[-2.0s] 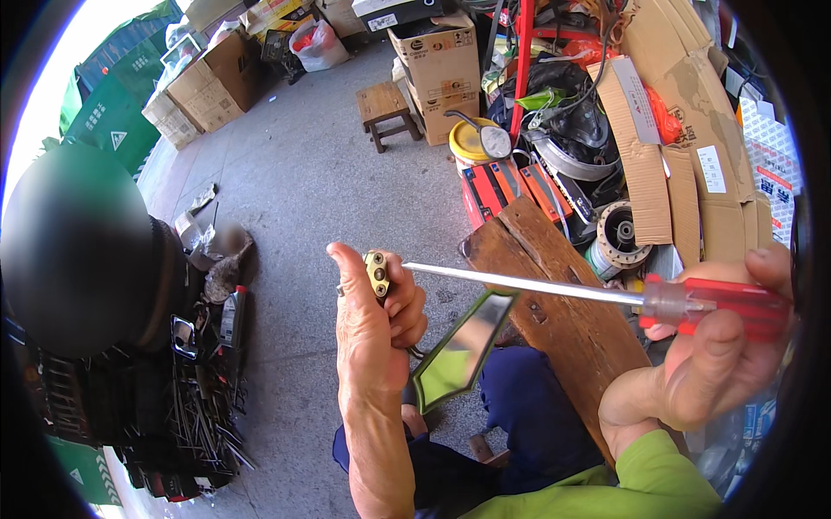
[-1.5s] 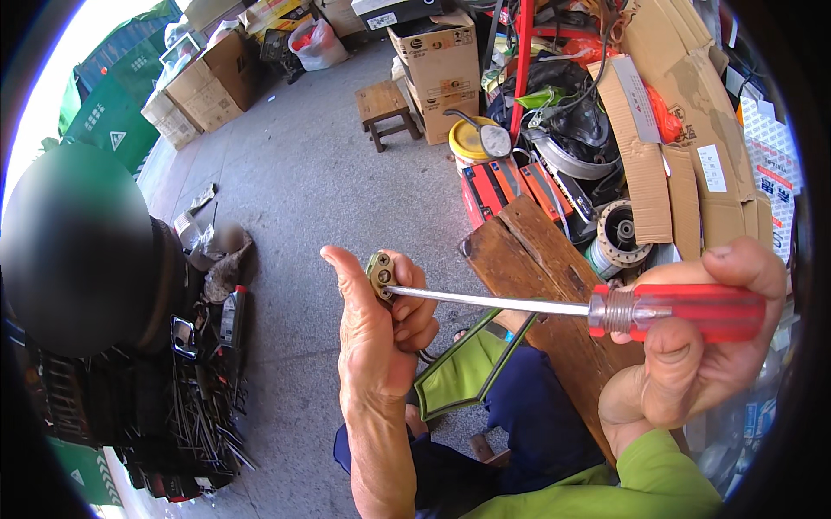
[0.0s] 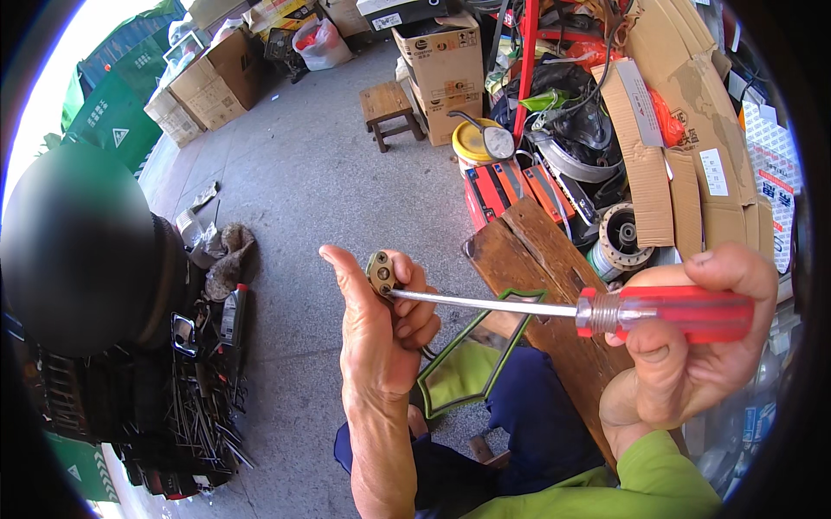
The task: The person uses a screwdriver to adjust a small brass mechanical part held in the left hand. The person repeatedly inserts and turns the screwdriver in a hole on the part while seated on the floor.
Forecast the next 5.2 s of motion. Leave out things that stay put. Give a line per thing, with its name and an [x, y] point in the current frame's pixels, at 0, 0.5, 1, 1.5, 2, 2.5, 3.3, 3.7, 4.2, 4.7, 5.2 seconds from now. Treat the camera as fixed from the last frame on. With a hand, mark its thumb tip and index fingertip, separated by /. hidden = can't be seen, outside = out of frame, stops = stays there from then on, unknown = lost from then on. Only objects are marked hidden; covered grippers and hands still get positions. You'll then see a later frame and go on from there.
red-handled screwdriver: [595, 311] [610, 280] [610, 254] [608, 308] [602, 319] [624, 238] [629, 211] [629, 210] [627, 208] [632, 206] [633, 211]
green-rimmed mirror with brass bracket: [467, 357] [469, 356] [479, 356] [482, 352] [486, 356] [541, 336] [534, 339] [538, 346] [545, 341] [551, 336] [553, 335]
left hand: [324, 247]/[405, 281] [323, 247]/[409, 279] [297, 260]/[405, 283] [304, 263]/[413, 283] [325, 258]/[433, 286] [486, 244]/[526, 265] [518, 276]/[525, 266] [524, 280]/[532, 271] [525, 281]/[535, 276] stops
right hand: [642, 341]/[703, 248] [676, 256]/[696, 203] [670, 213]/[685, 180] [647, 354]/[706, 252] [659, 329]/[705, 288] [619, 227]/[640, 218] [609, 217]/[624, 171] [605, 205]/[622, 158] [599, 206]/[628, 178] [598, 199]/[628, 175] [604, 202]/[624, 181]

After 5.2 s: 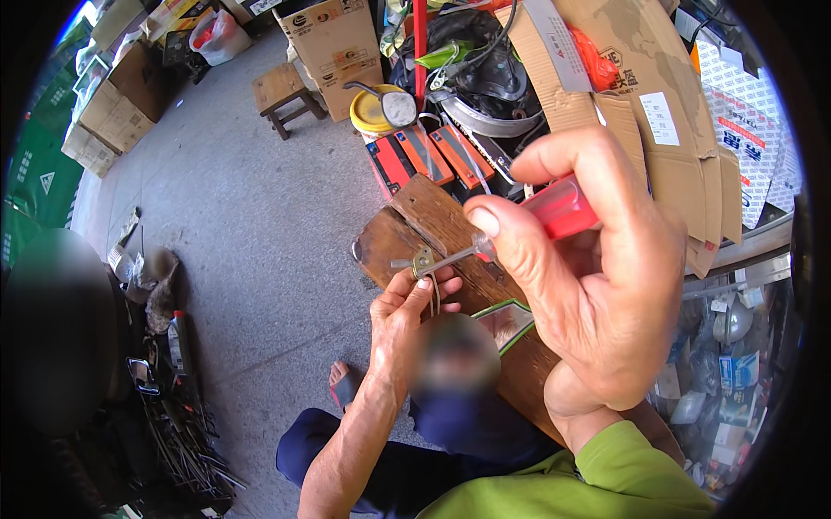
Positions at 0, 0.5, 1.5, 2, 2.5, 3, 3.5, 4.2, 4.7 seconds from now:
red-handled screwdriver: [535, 218] [520, 224] [507, 235] [502, 231] [482, 249] [507, 208] [515, 200] [491, 200] [502, 185]
green-rimmed mirror with brass bracket: [473, 332] [473, 341] [482, 337] [485, 316] [486, 320] [465, 347] stops
left hand: [427, 278]/[440, 270] [432, 282]/[443, 272] [439, 282]/[450, 269] [447, 263]/[458, 255] [442, 272]/[451, 258] [430, 284]/[440, 269] stops
right hand: [480, 211]/[519, 169] [505, 235]/[519, 169] [514, 220]/[524, 170] [522, 190]/[529, 134] [483, 202]/[508, 127] [476, 226]/[507, 137] [531, 163]/[562, 93] [514, 169]/[528, 114] [493, 181]/[515, 121]

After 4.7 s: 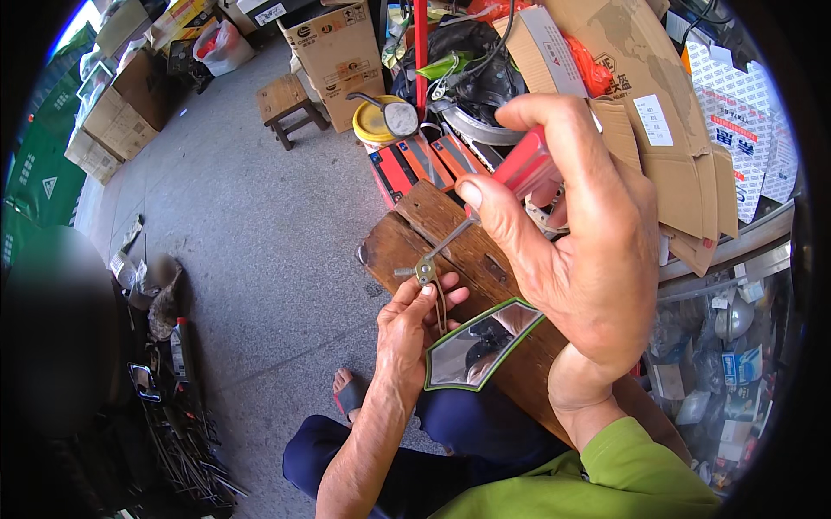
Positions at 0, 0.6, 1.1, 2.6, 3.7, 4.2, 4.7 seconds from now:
red-handled screwdriver: [500, 182] [498, 159] [498, 177] [481, 203] [460, 209] [453, 212] [451, 206]
right hand: [492, 179]/[510, 122] [477, 165]/[477, 107] [478, 164]/[496, 95] [485, 173]/[503, 96] [446, 169]/[476, 77] [427, 160]/[466, 76] [453, 162]/[472, 80]

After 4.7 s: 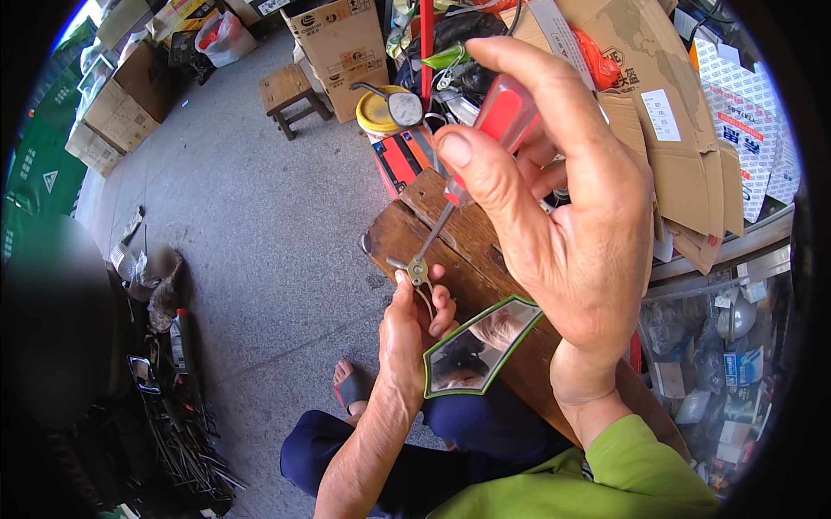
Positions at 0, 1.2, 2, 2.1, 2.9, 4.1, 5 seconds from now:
red-handled screwdriver: [462, 189] [489, 175] [480, 186] [481, 185] [482, 186] [482, 187] [481, 180]
right hand: [466, 143]/[486, 61] [567, 46]/[489, 80] [497, 128]/[507, 56] [496, 131]/[507, 56] [482, 152]/[524, 38] [477, 155]/[514, 38] [489, 132]/[528, 23]

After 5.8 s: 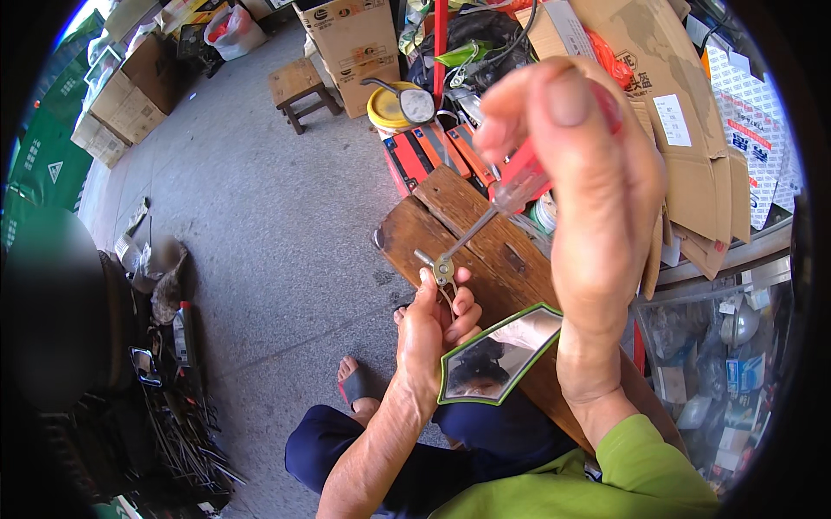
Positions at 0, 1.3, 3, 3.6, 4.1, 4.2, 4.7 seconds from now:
red-handled screwdriver: [512, 192] [535, 174] [545, 167] [546, 138] [522, 153] [534, 156] [566, 176]
left hand: [423, 271]/[467, 276] [444, 277]/[447, 249] [437, 276]/[469, 266] [430, 277]/[461, 268] [429, 275]/[459, 265] [436, 273]/[470, 269] [433, 263]/[480, 270]
right hand: [555, 103]/[507, 111] [517, 124]/[542, 45] [562, 113]/[601, 39] [560, 98]/[576, 97] [528, 111]/[543, 104] [542, 110]/[555, 93] [598, 108]/[613, 62]

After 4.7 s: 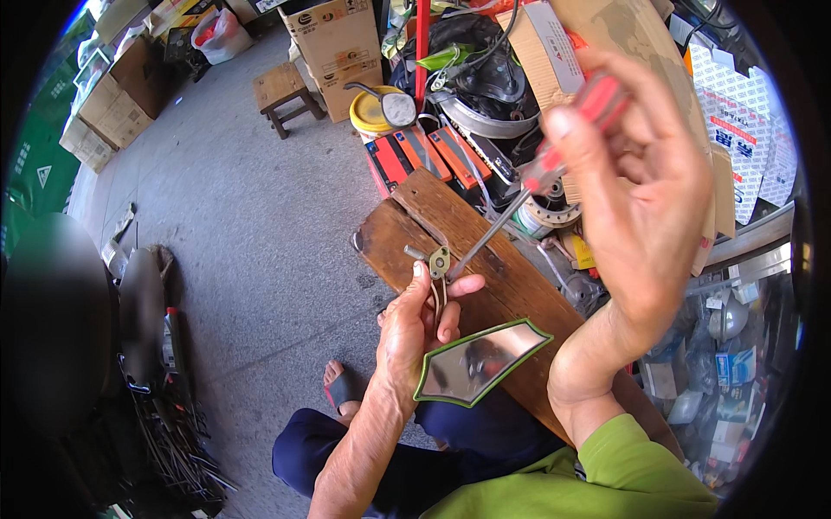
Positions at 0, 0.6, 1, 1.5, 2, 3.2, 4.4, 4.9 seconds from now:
red-handled screwdriver: [540, 174] [522, 168] [518, 179] [508, 180] [534, 161] [531, 189] [488, 208] [477, 211]
green-rimmed mirror with brass bracket: [474, 362] [467, 356] [468, 352] [467, 352] [470, 355] [471, 348] [456, 351] [454, 349]
left hand: [413, 265]/[460, 271] [410, 267]/[454, 269] [411, 267]/[452, 271] [409, 268]/[452, 270] [408, 266]/[455, 269] [410, 264]/[447, 270] [393, 273]/[432, 277] [395, 272]/[433, 275]
right hand: [571, 105]/[588, 59] [542, 106]/[562, 48] [542, 119]/[570, 56] [528, 122]/[549, 46] [558, 107]/[572, 45] [567, 150]/[588, 88] [483, 150]/[510, 120] [482, 165]/[509, 134]

